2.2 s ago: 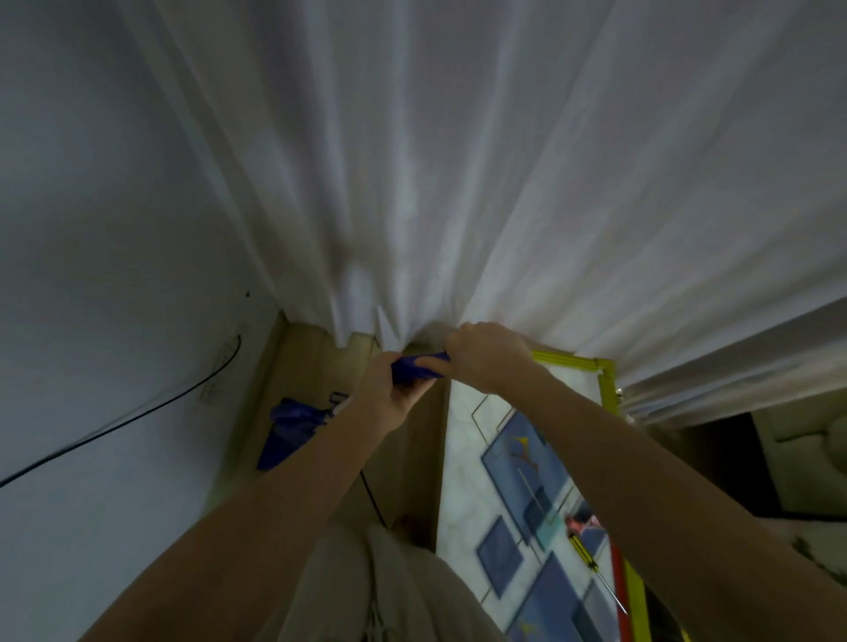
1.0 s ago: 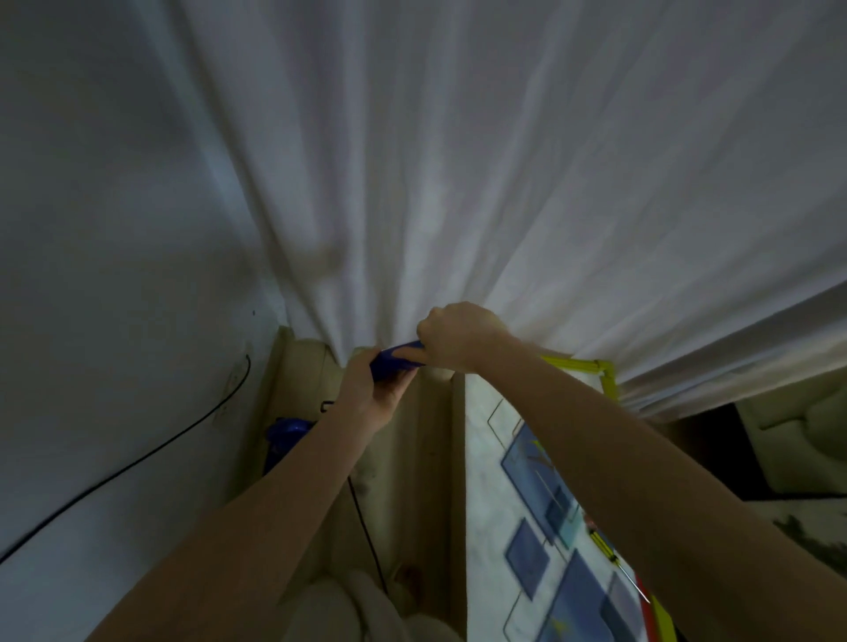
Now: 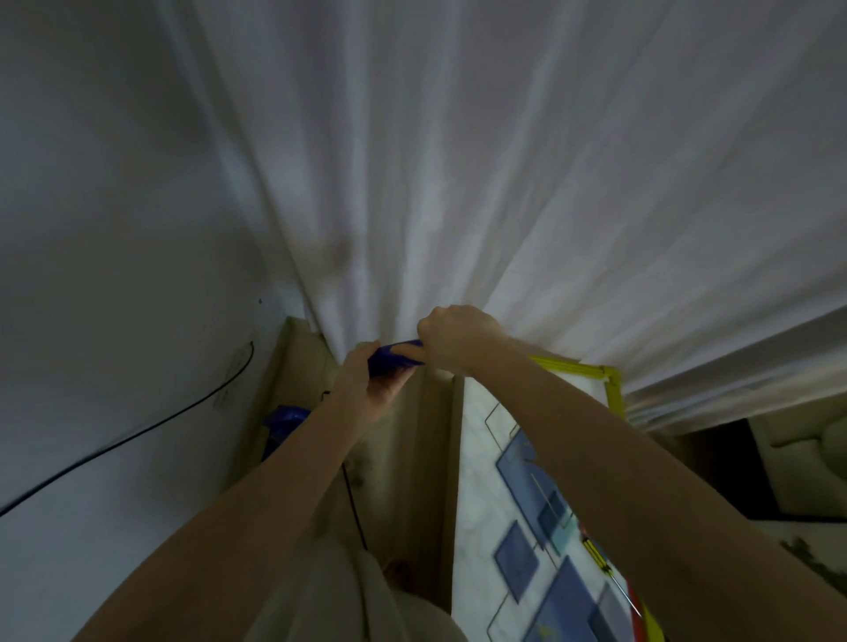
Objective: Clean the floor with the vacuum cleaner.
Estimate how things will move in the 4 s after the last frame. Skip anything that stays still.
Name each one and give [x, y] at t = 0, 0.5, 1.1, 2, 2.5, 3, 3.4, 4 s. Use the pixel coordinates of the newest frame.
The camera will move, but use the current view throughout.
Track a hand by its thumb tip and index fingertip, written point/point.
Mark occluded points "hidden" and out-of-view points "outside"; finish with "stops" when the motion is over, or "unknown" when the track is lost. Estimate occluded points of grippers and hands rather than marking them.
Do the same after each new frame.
blue corded stick vacuum cleaner: [381, 361] [379, 435] outside [159, 488] [211, 416] [165, 481] [174, 448] [170, 444]
left hand: [389, 345]/[389, 342] [391, 416]/[394, 419] [184, 641]/outside [183, 461]/[195, 476] [228, 400]/[231, 413] [186, 472]/[195, 478] [199, 430]/[201, 448] [193, 428]/[198, 439]
right hand: [392, 345]/[445, 348] [392, 425]/[425, 454] outside [152, 501]/[123, 548] [209, 426]/[190, 466] [145, 493]/[143, 518] [170, 462]/[139, 498] [158, 458]/[131, 493]

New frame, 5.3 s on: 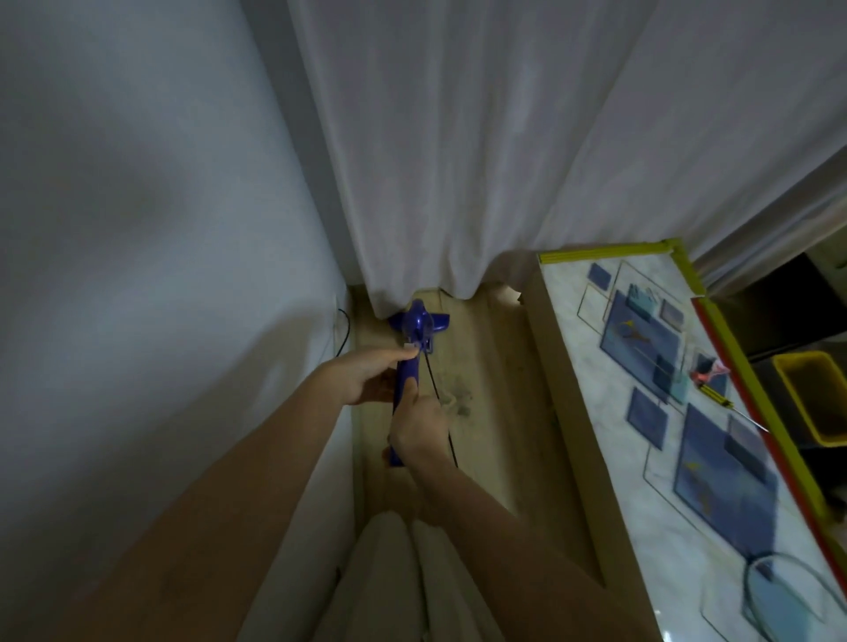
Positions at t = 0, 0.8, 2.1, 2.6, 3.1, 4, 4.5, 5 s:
blue corded stick vacuum cleaner: [408, 368] [471, 317] [471, 331] [516, 281] [546, 254] [583, 163] [519, 132] [515, 130]
left hand: [424, 350]/[419, 372] [483, 305]/[481, 318] [492, 317]/[482, 336] [530, 264]/[520, 284] [552, 246]/[551, 255] [574, 166]/[578, 165] [507, 138]/[515, 134] [512, 124]/[510, 132]
right hand: [412, 378]/[396, 409] [485, 318]/[480, 356] unknown

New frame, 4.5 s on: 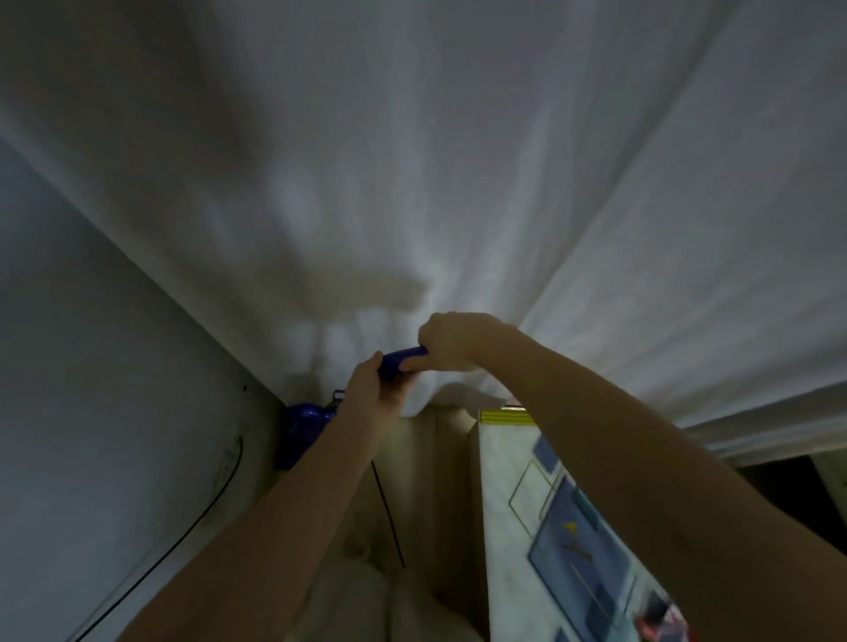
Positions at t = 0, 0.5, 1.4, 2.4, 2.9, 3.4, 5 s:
blue corded stick vacuum cleaner: [392, 364] [396, 350] [386, 337] [370, 346] [384, 441] [314, 492] outside
left hand: [384, 359]/[396, 355] [395, 341]/[400, 341] [379, 328]/[388, 328] [366, 335]/[378, 336] [381, 425]/[385, 422] [314, 480]/[331, 470] [298, 606]/[309, 603]
right hand: [396, 361]/[444, 359] [404, 345]/[445, 344] [393, 328]/[437, 325] [376, 332]/[428, 338] [387, 432]/[448, 434] [315, 485]/[386, 481] outside

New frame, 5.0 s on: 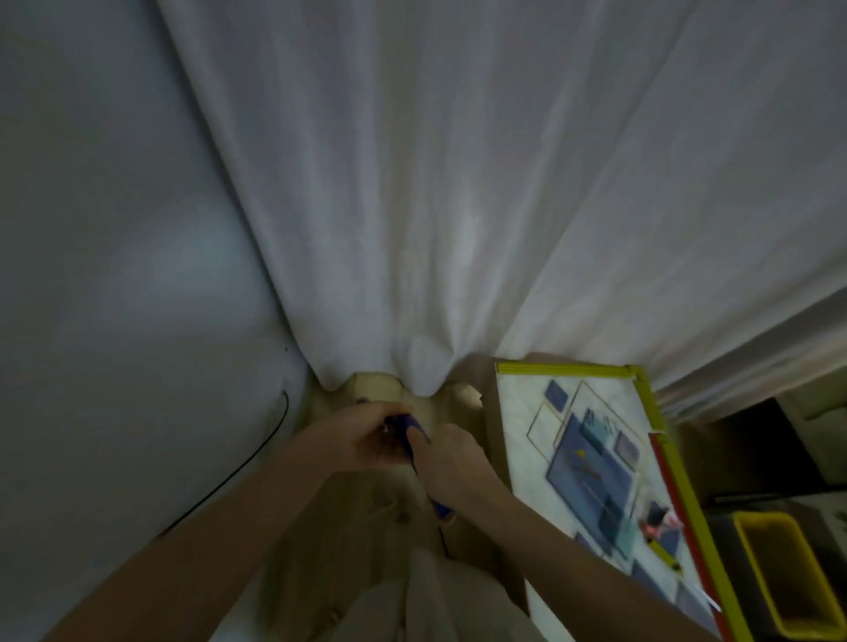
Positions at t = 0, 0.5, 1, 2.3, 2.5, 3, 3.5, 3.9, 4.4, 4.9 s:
blue corded stick vacuum cleaner: [401, 424] [329, 411] [329, 413] [374, 427] [417, 437] [464, 454] [479, 466] [467, 573] [457, 551] outside
left hand: [412, 413]/[414, 423] [341, 400]/[340, 413] [344, 399]/[342, 413] [392, 415]/[390, 431] [434, 425]/[428, 432] [482, 443]/[474, 448] [497, 457]/[488, 465] [492, 568]/[481, 556] [476, 540]/[474, 546] outside

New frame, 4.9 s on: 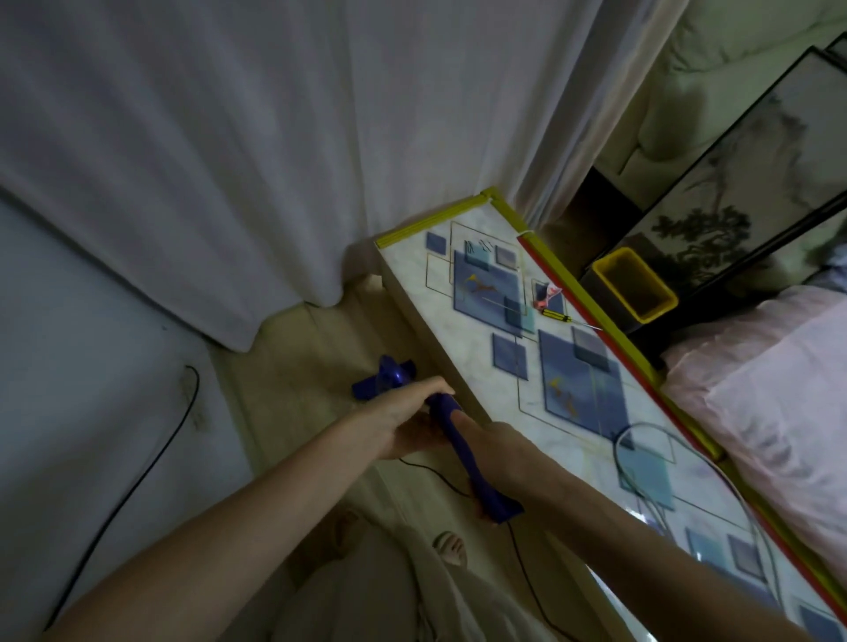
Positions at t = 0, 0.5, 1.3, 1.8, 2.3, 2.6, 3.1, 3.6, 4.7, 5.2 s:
blue corded stick vacuum cleaner: [441, 405] [441, 426] [481, 438] [514, 402] [419, 392] [384, 403] [440, 432] [454, 460] [390, 462] [333, 413]
left hand: [458, 397]/[453, 407] [457, 416]/[453, 424] [493, 418]/[492, 426] [519, 383]/[521, 392] [429, 373]/[429, 381] [393, 381]/[396, 393] [444, 410]/[438, 415] [454, 435]/[450, 439] [399, 441]/[403, 447] [342, 391]/[347, 400]
right hand: [456, 411]/[464, 460] [452, 437]/[454, 483] [502, 437]/[510, 487] [537, 392]/[560, 436] [437, 390]/[446, 429] [399, 405]/[406, 444] [455, 430]/[457, 483] [469, 455]/[475, 506] [404, 462]/[411, 514] [340, 413]/[346, 457]

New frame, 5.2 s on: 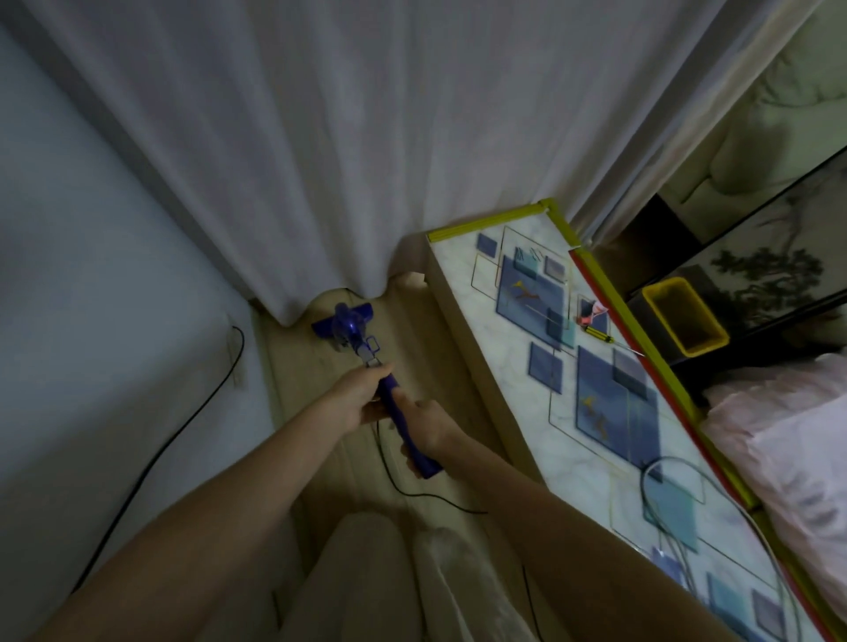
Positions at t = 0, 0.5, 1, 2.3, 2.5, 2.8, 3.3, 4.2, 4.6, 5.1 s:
blue corded stick vacuum cleaner: [386, 385] [452, 429] [436, 437] [350, 416] [341, 415] [321, 383] [312, 356] [437, 456] [362, 403] [347, 350]
left hand: [398, 366]/[398, 376] [451, 407]/[454, 417] [441, 417]/[445, 429] [374, 398]/[377, 416] [365, 389]/[365, 411] [338, 360]/[343, 377] [326, 340]/[328, 353] [455, 437]/[454, 451] [387, 378]/[387, 395] [359, 329]/[364, 346]
right hand: [395, 385]/[394, 429] [467, 422]/[478, 471] [453, 433]/[466, 483] [358, 415]/[363, 461] [350, 415]/[349, 463] [329, 385]/[330, 427] [317, 359]/[330, 396] [442, 464]/[450, 519] [369, 410]/[365, 453] [354, 354]/[358, 393]

